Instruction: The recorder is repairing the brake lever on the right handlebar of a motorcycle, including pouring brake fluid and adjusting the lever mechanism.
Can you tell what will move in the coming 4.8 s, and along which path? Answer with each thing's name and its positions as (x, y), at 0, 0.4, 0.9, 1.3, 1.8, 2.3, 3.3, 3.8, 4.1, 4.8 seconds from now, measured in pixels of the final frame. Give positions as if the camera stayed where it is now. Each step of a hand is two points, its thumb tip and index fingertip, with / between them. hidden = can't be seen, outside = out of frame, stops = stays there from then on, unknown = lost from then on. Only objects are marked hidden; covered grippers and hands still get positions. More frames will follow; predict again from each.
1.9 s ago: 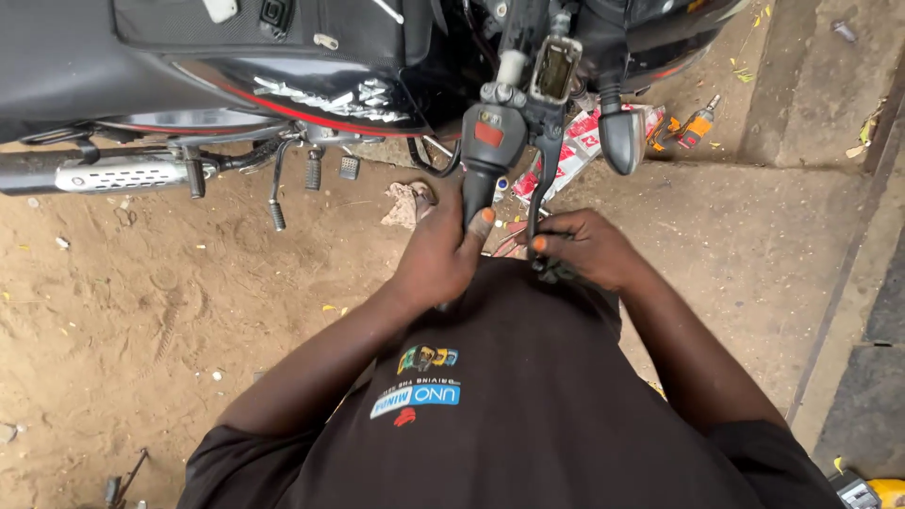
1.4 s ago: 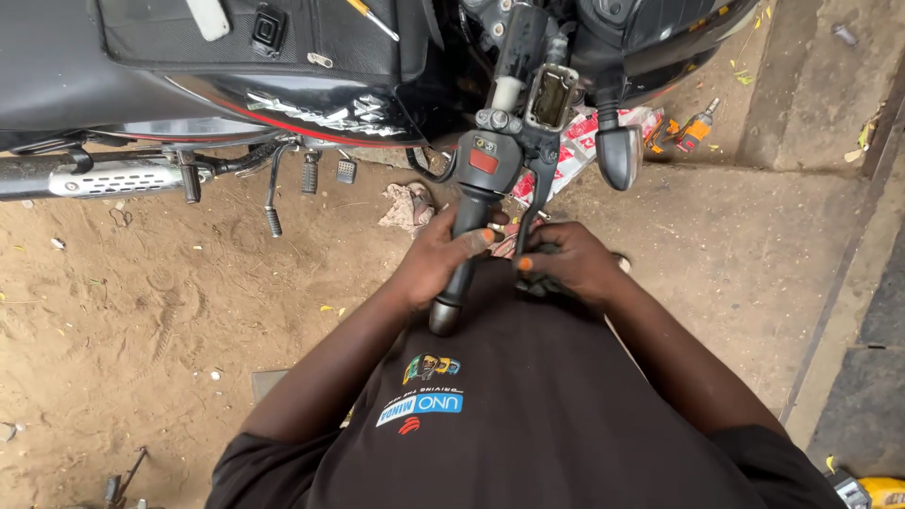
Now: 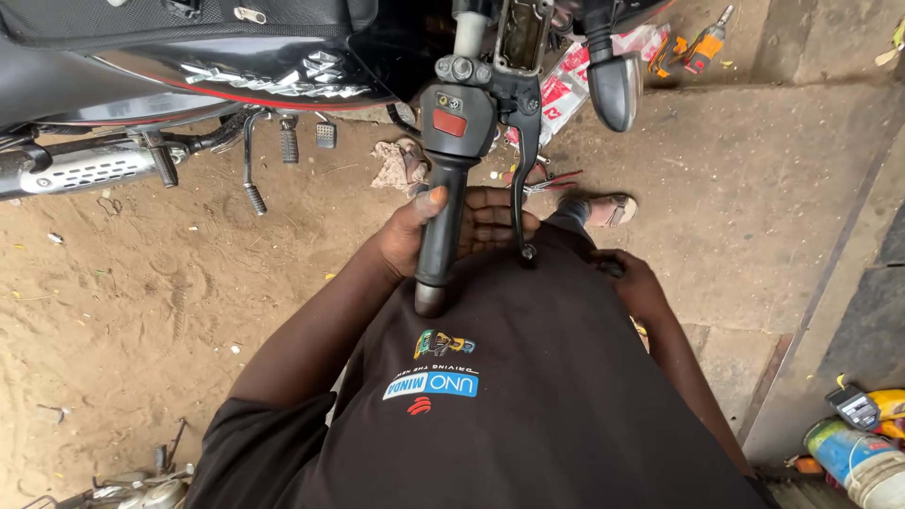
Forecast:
black brake lever: (519, 184) (523, 188) (525, 182) (508, 178) (507, 176) (500, 172) (507, 172) (507, 172) (522, 172) (500, 174)
dark crumpled rag: (608, 266) (620, 270) (547, 247) (524, 241) (526, 232) (519, 230) (527, 235) (530, 230) (552, 231) (521, 234)
left hand: (437, 192)/(521, 193) (453, 201)/(509, 195) (461, 191)/(494, 174) (468, 215)/(423, 155) (468, 216)/(426, 159) (466, 215)/(422, 159) stops
right hand: (594, 276)/(592, 256) (611, 244)/(608, 241) (531, 223)/(526, 223) (503, 221)/(505, 216) (505, 212)/(503, 207) (497, 208)/(497, 206) (502, 213)/(505, 207) (506, 206)/(505, 201) (522, 207)/(519, 203) (501, 208)/(500, 204)

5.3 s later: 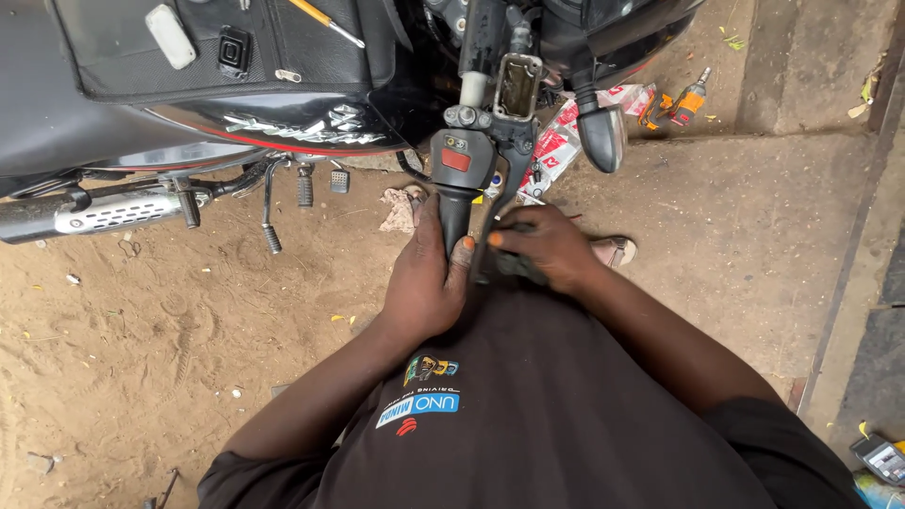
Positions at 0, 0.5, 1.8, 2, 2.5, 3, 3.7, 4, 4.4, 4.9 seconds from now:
black brake lever: (496, 206) (491, 206) (495, 201) (527, 210) (520, 204) (512, 198) (505, 197) (519, 197) (505, 198) (512, 196)
dark crumpled rag: (518, 263) (511, 258) (611, 316) (614, 311) (551, 272) (539, 265) (527, 259) (555, 260) (536, 257) (546, 256)
left hand: (468, 242)/(433, 190) (469, 243)/(430, 194) (463, 229)/(485, 222) (461, 234)/(520, 223) (472, 224)/(490, 204) (463, 214)/(454, 202) (467, 211)/(457, 201) (465, 210)/(455, 187) (463, 209)/(453, 191) (464, 208)/(454, 196)
right hand: (496, 241)/(494, 235) (491, 239)/(491, 234) (604, 309)/(603, 302) (607, 284)/(604, 279) (530, 250)/(521, 246) (513, 247)/(514, 239) (502, 241)/(502, 231) (523, 241)/(519, 233) (507, 237)/(503, 231) (514, 238)/(511, 232)

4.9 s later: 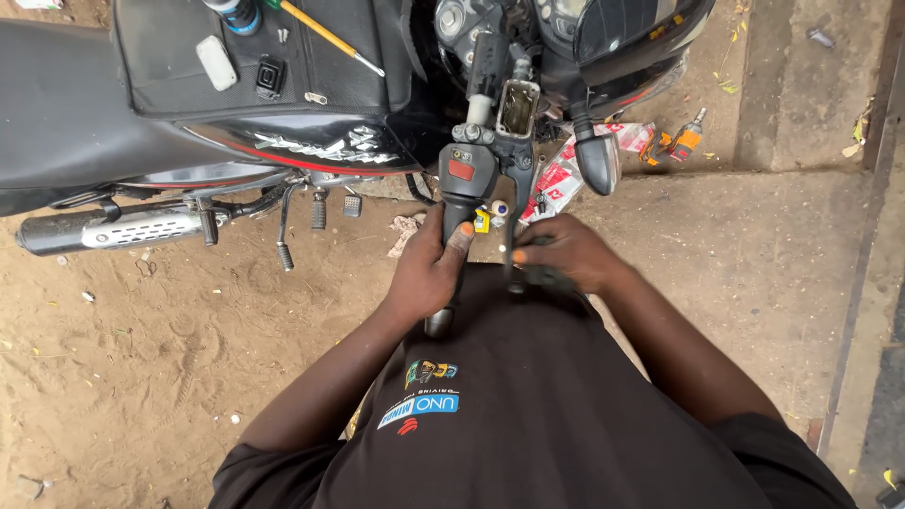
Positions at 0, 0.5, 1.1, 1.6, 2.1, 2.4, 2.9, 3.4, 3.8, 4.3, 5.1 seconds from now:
black brake lever: (513, 221) (515, 221) (508, 218) (492, 222) (499, 222) (508, 216) (499, 218) stops
dark crumpled rag: (546, 277) (553, 275) (529, 278) (518, 271) (524, 274) (532, 274) (523, 274) (521, 275) (520, 273) (530, 272) (527, 262)
left hand: (468, 227)/(459, 218) (468, 229)/(459, 208) (471, 233)/(463, 214) (470, 233)/(464, 224) (471, 231)/(467, 221) (470, 230)/(467, 215) (462, 228)/(478, 213) stops
right hand: (515, 260)/(513, 255) (517, 259)/(517, 253) (504, 257)/(499, 249) (494, 250)/(492, 251) (501, 250)/(496, 248) (504, 248)/(502, 247) (498, 247)/(494, 245) (491, 248)/(483, 242) (490, 250)/(489, 245) (497, 255)/(496, 250) (494, 249)/(501, 238)

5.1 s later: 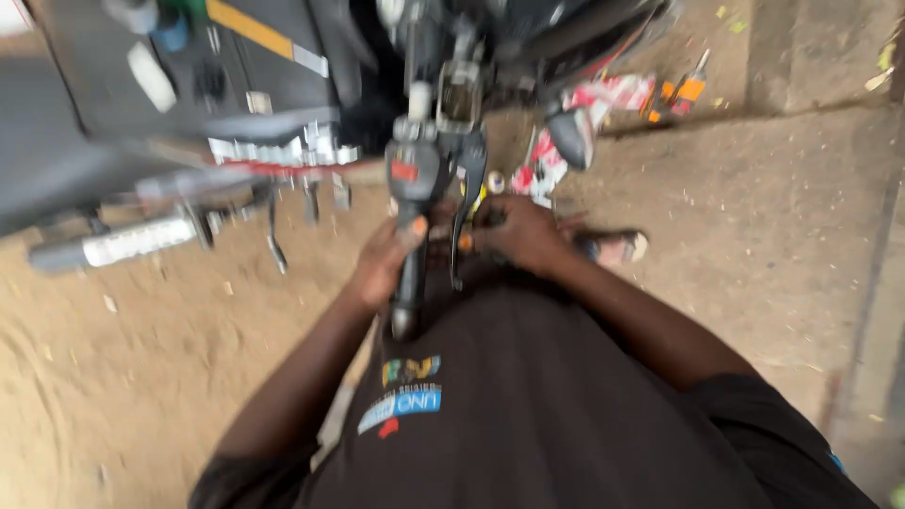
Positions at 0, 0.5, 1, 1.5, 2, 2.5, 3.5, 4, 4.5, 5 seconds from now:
black brake lever: (464, 209) (470, 215) (470, 220) (472, 224) (469, 223) (481, 223) stops
dark crumpled rag: (504, 252) (501, 245) (484, 266) (494, 264) (492, 264) (507, 264) (502, 267) (501, 267) (516, 267) (510, 264)
left hand: (419, 220)/(450, 206) (424, 222)/(462, 211) (433, 221)/(419, 199) (435, 222)/(422, 204) (432, 220)/(422, 206) (433, 221)/(428, 211) (432, 224)/(422, 209) (433, 224)/(423, 209) (435, 226)/(422, 206) (433, 225)/(421, 200)
right hand: (471, 240)/(479, 226) (476, 240)/(476, 226) (462, 255)/(459, 241) (473, 248)/(471, 243) (469, 245)/(467, 241) (484, 247)/(486, 245) (479, 249)/(479, 247) (478, 248)/(477, 244) (492, 249)/(492, 248) (486, 250)/(485, 244)

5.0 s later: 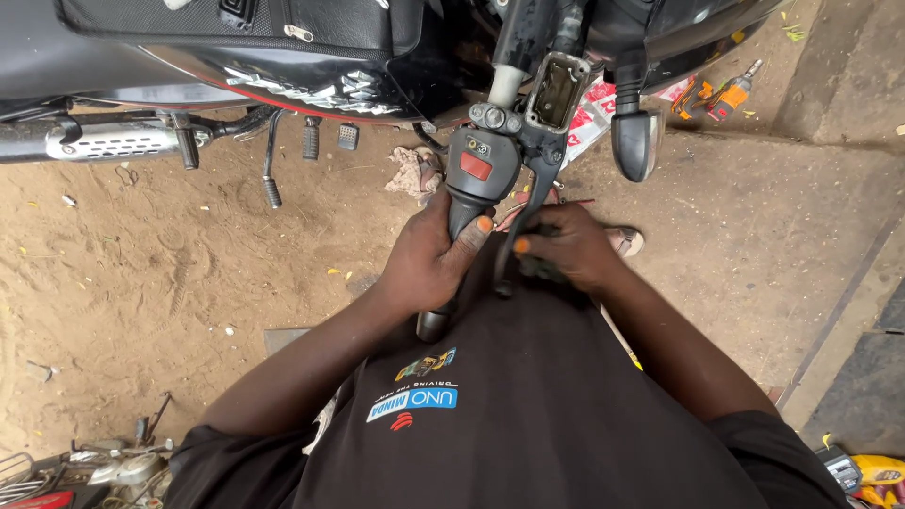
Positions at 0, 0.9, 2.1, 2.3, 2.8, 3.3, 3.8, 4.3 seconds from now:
black brake lever: (520, 219) (507, 212) (522, 213) (510, 210) (538, 140) (543, 151) (544, 149) (568, 122)
dark crumpled rag: (540, 266) (522, 264) (545, 260) (530, 261) (536, 209) (547, 217) (548, 218) (566, 198)
left hand: (487, 224)/(471, 189) (487, 220)/(473, 195) (489, 221)/(477, 192) (483, 214)/(472, 184) (490, 169)/(479, 137) (494, 182)/(487, 160) (512, 166)/(503, 149) (502, 166)/(493, 145)
right hand: (519, 247)/(516, 240) (503, 237)/(503, 235) (518, 240)/(517, 236) (507, 235)/(503, 229) (529, 168)/(524, 164) (537, 172)/(532, 171) (541, 173)/(535, 173) (557, 151)/(550, 152)

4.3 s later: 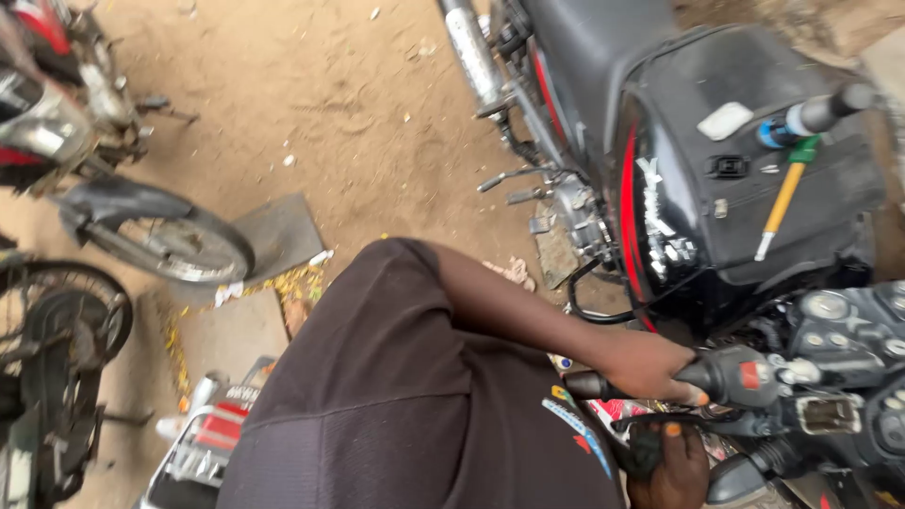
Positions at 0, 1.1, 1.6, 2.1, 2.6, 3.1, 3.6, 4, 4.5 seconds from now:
black brake lever: (700, 421) (699, 430) (680, 424) (662, 418) (664, 424) (661, 421) (657, 408) (703, 435) (695, 437)
dark crumpled rag: (641, 451) (646, 464) (645, 454) (636, 462) (637, 465) (636, 464) (631, 448) (633, 499) outside
left hand: (701, 404)/(678, 381) (700, 400)/(679, 380) (678, 394)/(674, 377) (691, 388)/(693, 367) (692, 400)/(694, 377) (692, 400)/(691, 380) (690, 402)/(680, 386) (704, 382)/(681, 429) (696, 393)/(663, 423)
right hand: (674, 424)/(665, 418) (675, 429)/(668, 415) (668, 435)/(664, 433) (648, 433)/(640, 425) (647, 434)/(637, 427) (644, 432)/(635, 423) (643, 419)/(636, 411) (660, 475)/(650, 469) outside

